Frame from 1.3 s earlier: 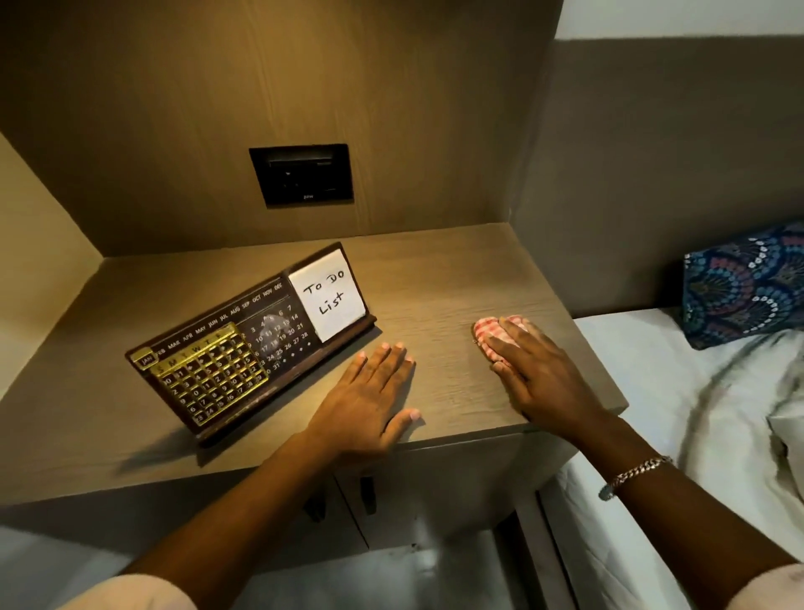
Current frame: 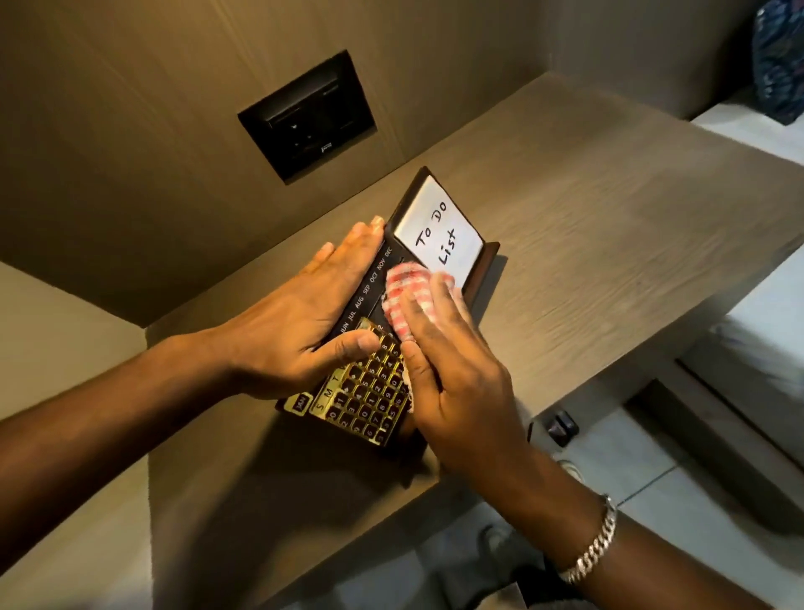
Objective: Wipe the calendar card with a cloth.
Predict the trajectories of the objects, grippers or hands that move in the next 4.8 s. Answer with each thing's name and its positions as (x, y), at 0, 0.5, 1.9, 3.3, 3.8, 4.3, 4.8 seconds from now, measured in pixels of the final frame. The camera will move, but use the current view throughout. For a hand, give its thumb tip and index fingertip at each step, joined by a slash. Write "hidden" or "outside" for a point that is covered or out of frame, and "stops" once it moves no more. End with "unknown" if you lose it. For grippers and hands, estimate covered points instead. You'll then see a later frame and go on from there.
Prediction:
red and white checked cloth: (410, 292) (405, 306) (414, 262) (440, 288) (423, 308) (424, 323) (629, 201)
desk calendar with to-do list card: (387, 312) (394, 303) (403, 312) (415, 313) (411, 318) (407, 329) (425, 321)
left hand: (379, 341)/(388, 230) (391, 338)/(381, 223) (403, 338)/(395, 218) (417, 339)/(405, 216) (417, 359)/(405, 214) (421, 346)/(402, 212) (442, 277)/(384, 199)
right hand: (407, 347)/(411, 295) (398, 368)/(398, 310) (403, 299)/(411, 236) (446, 332)/(432, 292) (428, 353)/(412, 309) (422, 335)/(417, 305) (665, 178)/(640, 151)

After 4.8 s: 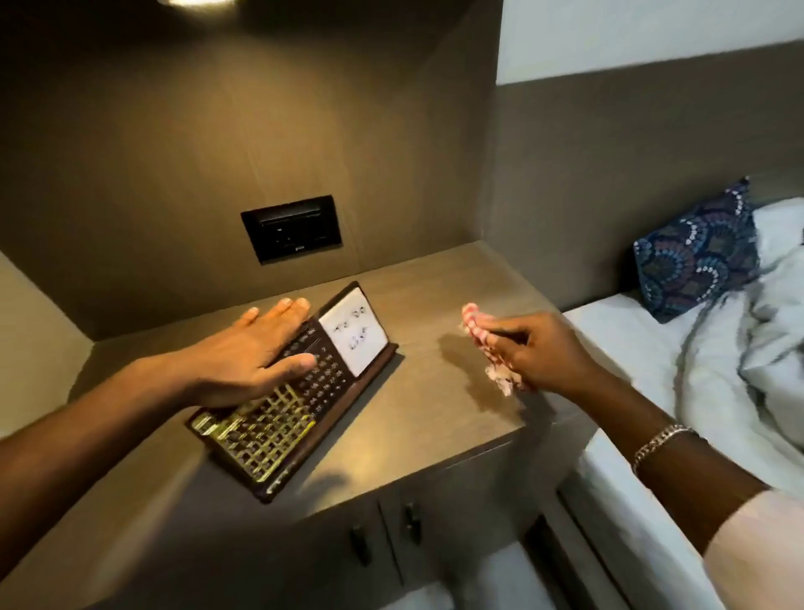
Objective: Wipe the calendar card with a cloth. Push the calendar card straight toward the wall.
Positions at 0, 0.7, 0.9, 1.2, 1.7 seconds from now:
red and white checked cloth: (487, 347) (501, 352) (519, 348) stops
desk calendar with to-do list card: (299, 387) (313, 385) (313, 385) (307, 375) (299, 272)
left hand: (310, 359)/(307, 299) (336, 351)/(282, 290) (254, 421)/(163, 412) (228, 451)/(245, 436) (219, 289)/(253, 295)
right hand: (486, 338)/(479, 316) (494, 400)/(483, 330) (439, 357)/(432, 298) (372, 318)/(359, 336) (358, 249)/(357, 272)

